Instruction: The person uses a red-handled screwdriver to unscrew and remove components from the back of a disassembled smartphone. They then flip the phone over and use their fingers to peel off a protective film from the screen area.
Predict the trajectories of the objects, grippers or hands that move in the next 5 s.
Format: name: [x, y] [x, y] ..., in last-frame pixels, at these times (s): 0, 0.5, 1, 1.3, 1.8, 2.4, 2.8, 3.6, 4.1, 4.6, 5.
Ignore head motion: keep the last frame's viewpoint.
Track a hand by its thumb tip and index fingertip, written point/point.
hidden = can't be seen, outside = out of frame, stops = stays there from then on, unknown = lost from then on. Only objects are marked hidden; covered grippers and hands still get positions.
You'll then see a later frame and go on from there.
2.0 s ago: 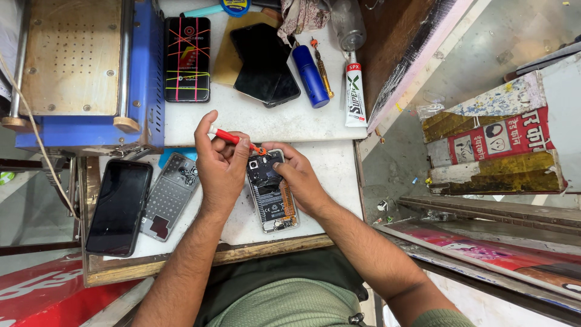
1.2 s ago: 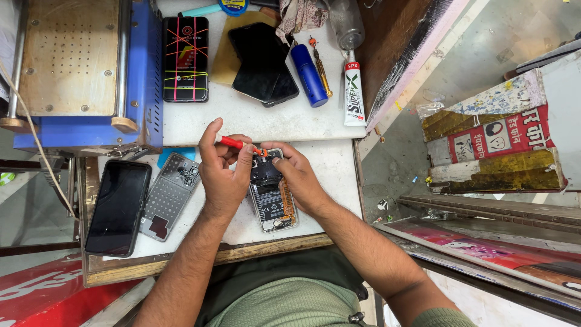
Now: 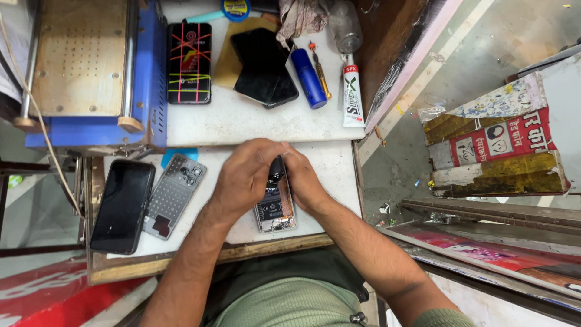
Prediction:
red-handled screwdriver: hidden hidden hidden hidden [262, 155] [207, 182] [192, 188] [215, 193] [188, 203] [189, 182] [221, 158]
small grey phone speaker module: hidden hidden hidden hidden hidden [226, 202] [226, 202] [246, 189] stops
left hand: [272, 158]/[283, 141] [272, 163]/[286, 143] [273, 167]/[286, 149] [275, 164]/[282, 146] [259, 158]/[254, 139] [215, 179]/[189, 157] [202, 188]/[185, 159] [235, 201]/[229, 187] [202, 206]/[160, 183] [205, 185]/[153, 161] [235, 161]/[193, 135]
right hand: [284, 148]/[266, 146] [284, 148]/[266, 148] [286, 151]/[270, 149] [287, 155]/[270, 145] [278, 160]/[266, 147] [299, 148]/[276, 146] [308, 145]/[286, 148] [295, 148]/[287, 146] [286, 154]/[278, 146] [284, 157]/[274, 148] [283, 155]/[272, 146]

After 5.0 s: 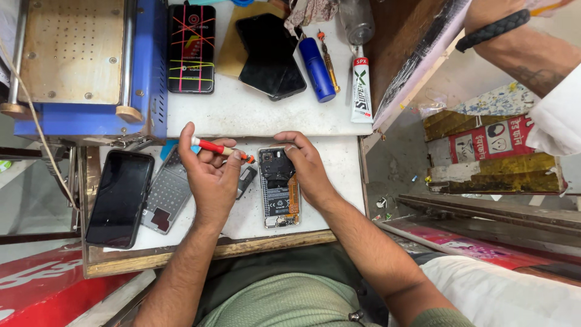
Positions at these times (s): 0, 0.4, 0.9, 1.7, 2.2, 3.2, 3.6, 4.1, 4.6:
red-handled screwdriver: [222, 150] [226, 150] [227, 154] [237, 161] [239, 162] [233, 161] [230, 161] [237, 163] hidden
left hand: [237, 154]/[193, 125] [239, 155]/[200, 125] [241, 156]/[202, 128] [249, 162]/[221, 145] [251, 162]/[225, 146] [258, 171]/[263, 155] [239, 159]/[217, 142] [246, 162]/[225, 146] [261, 174]/[263, 159]
right hand: [286, 149]/[275, 139] [288, 148]/[276, 140] [289, 149]/[276, 140] [285, 151]/[274, 141] [284, 150]/[274, 142] [284, 150]/[277, 149] stops

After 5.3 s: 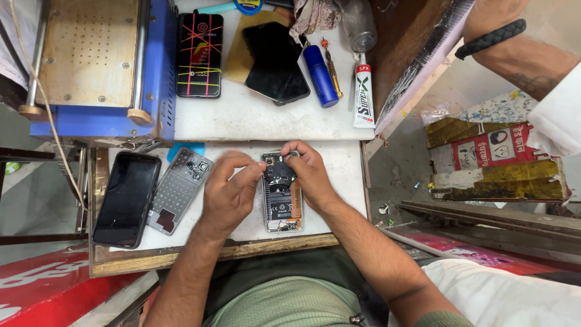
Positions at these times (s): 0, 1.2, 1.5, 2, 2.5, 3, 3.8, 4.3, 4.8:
red-handled screwdriver: hidden hidden hidden [207, 176] [227, 159] [242, 150] [236, 151] [235, 151] [256, 163]
left hand: [263, 176]/[267, 160] [267, 173]/[271, 158] [261, 173]/[259, 156] [215, 176]/[191, 153] [236, 157]/[204, 134] [255, 146]/[223, 123] [249, 144]/[212, 127] [248, 145]/[212, 127] [271, 162]/[251, 153]
right hand: [286, 158]/[282, 155] [286, 157]/[282, 155] [286, 157]/[282, 155] [291, 152]/[282, 158] [286, 161]/[277, 154] [283, 165]/[274, 153] [281, 167]/[273, 155] [273, 167]/[270, 164] [273, 166]/[271, 163]

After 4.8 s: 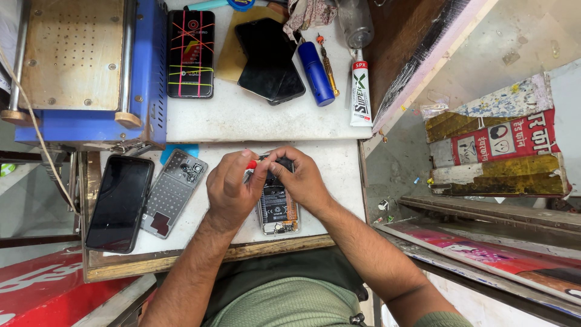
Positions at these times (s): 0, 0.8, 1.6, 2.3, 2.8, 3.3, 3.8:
red-handled screwdriver: [251, 164] [245, 160] [254, 159] [261, 158] [250, 159] [239, 159] [227, 160]
left hand: [267, 162]/[245, 154] [261, 160]/[236, 148] [265, 161]/[270, 145] [267, 160]/[270, 144] [265, 166]/[273, 145] [265, 165]/[274, 147] [237, 162]/[211, 137]
right hand: [269, 165]/[268, 162] [279, 162]/[267, 150] [279, 161]/[269, 147] [280, 161]/[271, 147] stops

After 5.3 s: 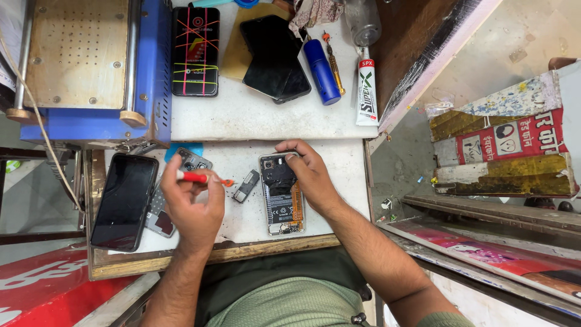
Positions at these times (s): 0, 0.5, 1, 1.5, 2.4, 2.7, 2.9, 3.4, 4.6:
red-handled screwdriver: [203, 179] [240, 157] [243, 159] [245, 163] [235, 158] [237, 156] [245, 156] [260, 155] [259, 162]
left hand: [215, 176]/[178, 154] [252, 158]/[215, 132] [256, 160]/[221, 137] [257, 162]/[223, 140] [251, 157]/[208, 137] [253, 154]/[212, 134] [259, 154]/[223, 132] [277, 153]/[254, 132] [274, 158]/[255, 143]
right hand: [288, 158]/[277, 151] [285, 164]/[278, 140] [284, 165]/[278, 141] [277, 166]/[277, 141] [273, 170]/[269, 163] [274, 168]/[271, 163] [276, 167]/[274, 162] [278, 160]/[276, 158] [286, 155]/[279, 142]

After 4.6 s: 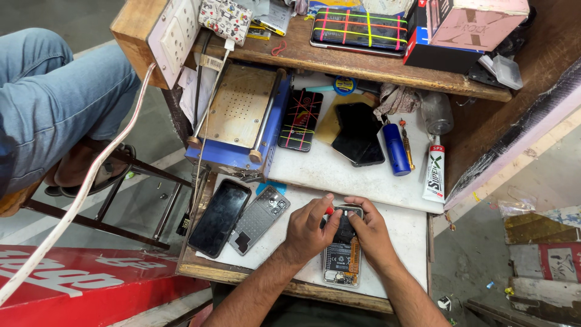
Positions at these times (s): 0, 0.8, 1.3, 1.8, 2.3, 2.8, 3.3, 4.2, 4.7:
left hand: [341, 211]/[331, 193] [339, 207]/[325, 190] [332, 214]/[319, 197] [337, 215]/[327, 199] [342, 217]/[336, 205] [342, 223]/[346, 211] [337, 225]/[349, 213] [340, 221]/[352, 207] [341, 224]/[360, 212]
right hand: [349, 213]/[344, 200] [345, 220]/[344, 196] [346, 225]/[339, 198] [352, 221]/[341, 198] [352, 219]/[343, 198] [352, 218]/[344, 198] [348, 219]/[339, 199] [347, 214]/[339, 198] [350, 210]/[341, 198]

